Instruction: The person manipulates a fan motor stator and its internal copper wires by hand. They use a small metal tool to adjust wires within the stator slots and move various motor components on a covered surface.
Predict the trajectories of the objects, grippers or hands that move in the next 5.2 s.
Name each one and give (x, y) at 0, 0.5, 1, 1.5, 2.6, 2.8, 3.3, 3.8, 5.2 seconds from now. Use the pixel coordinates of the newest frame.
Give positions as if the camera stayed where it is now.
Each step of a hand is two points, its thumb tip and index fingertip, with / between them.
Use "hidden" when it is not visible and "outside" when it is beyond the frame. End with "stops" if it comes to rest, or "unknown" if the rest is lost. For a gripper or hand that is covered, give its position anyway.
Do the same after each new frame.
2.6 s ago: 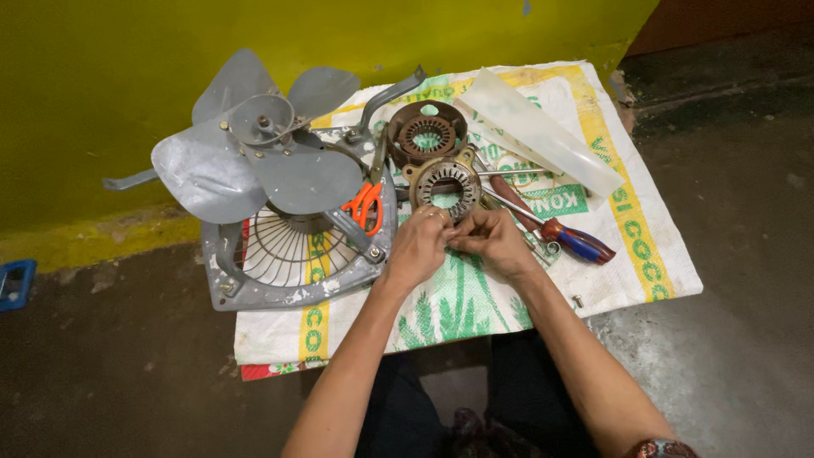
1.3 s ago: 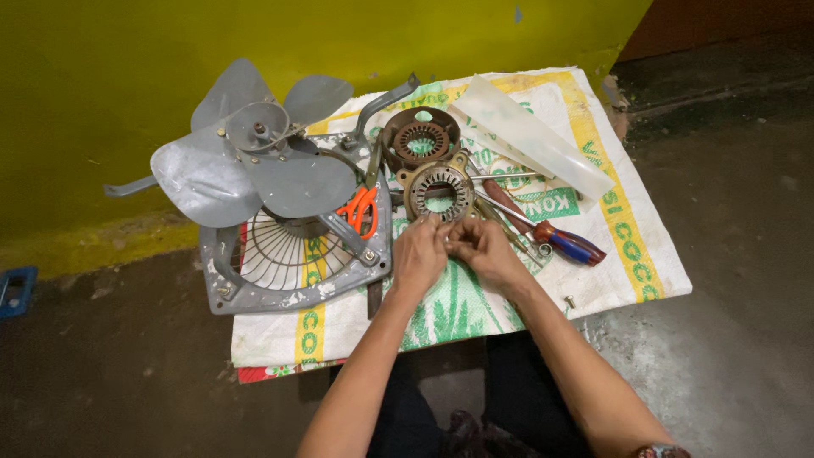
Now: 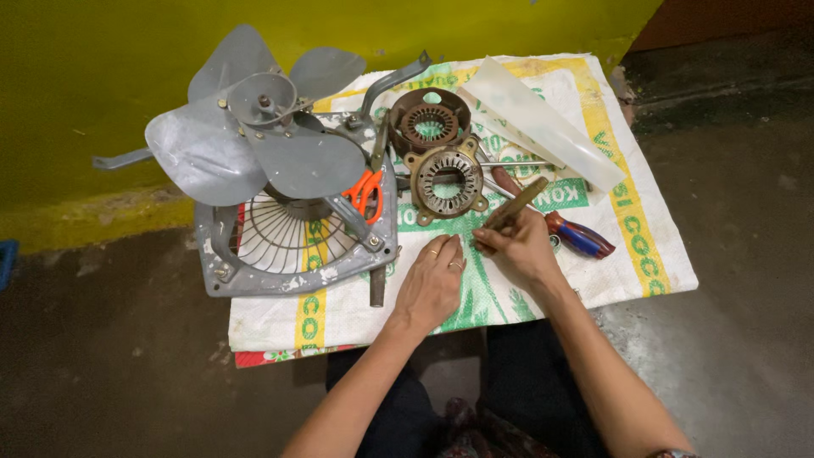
small metal tool with olive-brown handle: (511, 207) (500, 198) (498, 196) (495, 198) (493, 193) (492, 193) (499, 193) (492, 193) (506, 190)
right hand: (479, 231)/(489, 207) (472, 226)/(487, 186) (469, 226)/(476, 211) (466, 227)/(474, 207) (465, 225)/(470, 206) (467, 224)/(470, 206) (469, 220)/(472, 209) (464, 224)/(472, 217) (473, 216)/(477, 205)

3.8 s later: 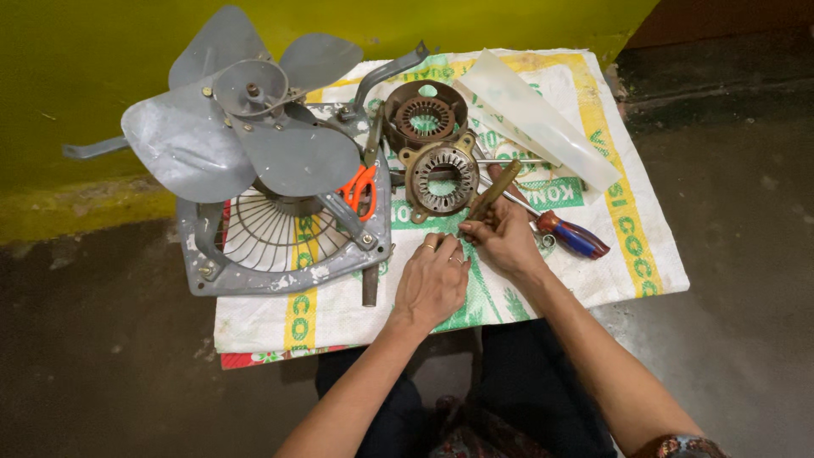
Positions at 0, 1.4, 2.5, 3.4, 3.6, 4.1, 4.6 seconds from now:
small metal tool with olive-brown handle: (492, 193) (505, 189) (505, 228) (501, 238) stops
left hand: (466, 265)/(459, 255) (458, 260)/(464, 250) (458, 244)/(452, 224) (444, 236)/(452, 225) (444, 237)/(451, 224) (438, 239)/(450, 226) (445, 242)/(453, 224)
right hand: (461, 224)/(470, 217) (471, 216)/(475, 205) (467, 234)/(470, 229) (466, 236)/(469, 235) stops

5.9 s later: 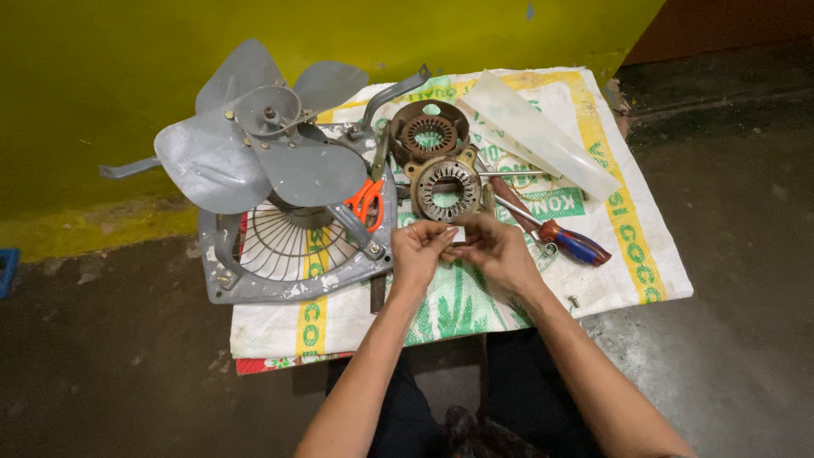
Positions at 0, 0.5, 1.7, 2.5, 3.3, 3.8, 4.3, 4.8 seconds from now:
left hand: (453, 232)/(452, 229) (456, 237)/(454, 230) (450, 204)/(449, 206) (455, 167)/(449, 159) (478, 170)/(464, 176) (482, 170)/(466, 182) stops
right hand: (462, 251)/(456, 221) (465, 246)/(461, 235) (467, 234)/(465, 230) (460, 232)/(462, 225) (457, 231)/(463, 228) (463, 227)/(464, 226) stops

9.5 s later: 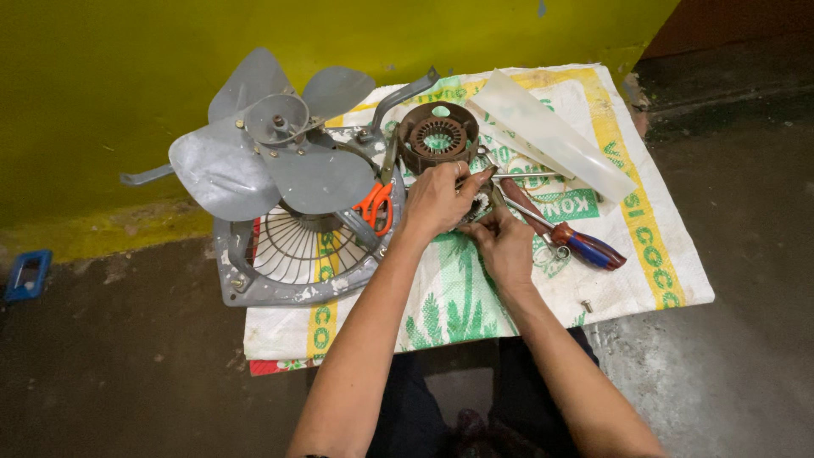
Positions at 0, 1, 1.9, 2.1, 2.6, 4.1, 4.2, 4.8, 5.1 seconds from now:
brass-coloured stator ring with white slot liners: (464, 200) (468, 201) (466, 206) (467, 206) (473, 215) (472, 205) stops
left hand: (487, 173)/(469, 186) (487, 176)/(470, 185) (472, 233)/(454, 202) (464, 228)/(449, 193) (465, 230)/(457, 190) (479, 230)/(457, 183) (479, 229)/(455, 179) (475, 230)/(464, 186) (482, 224)/(461, 180)
right hand: (468, 226)/(480, 227) (466, 228)/(480, 226) (478, 231)/(488, 225) (488, 224)/(492, 207) (507, 217)/(512, 176) (507, 203)/(507, 181) stops

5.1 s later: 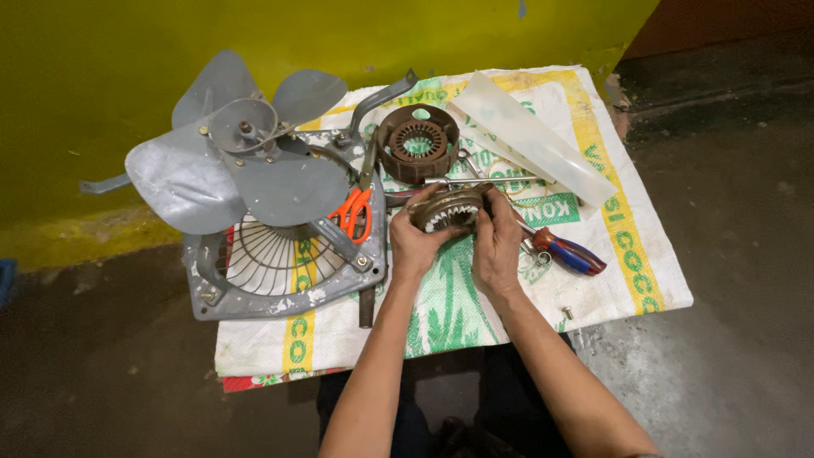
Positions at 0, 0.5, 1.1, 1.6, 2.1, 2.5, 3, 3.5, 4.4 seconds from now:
brass-coloured stator ring with white slot liners: (449, 211) (453, 212) (452, 212) (451, 230) (434, 210) (431, 217) (432, 216) (430, 219) (431, 225)
left hand: (464, 230)/(442, 186) (461, 236)/(446, 195) (459, 233)/(446, 192) (406, 220)/(401, 209) (421, 186)/(411, 162) (412, 195)/(411, 166) (412, 195)/(412, 172) stops
right hand: (484, 213)/(483, 190) (486, 212)/(483, 190) (482, 219)/(477, 193) (488, 220)/(466, 204) (455, 244)/(468, 218) (452, 242)/(467, 204) (453, 227)/(460, 208) (455, 213)/(463, 216) (443, 203)/(464, 215)

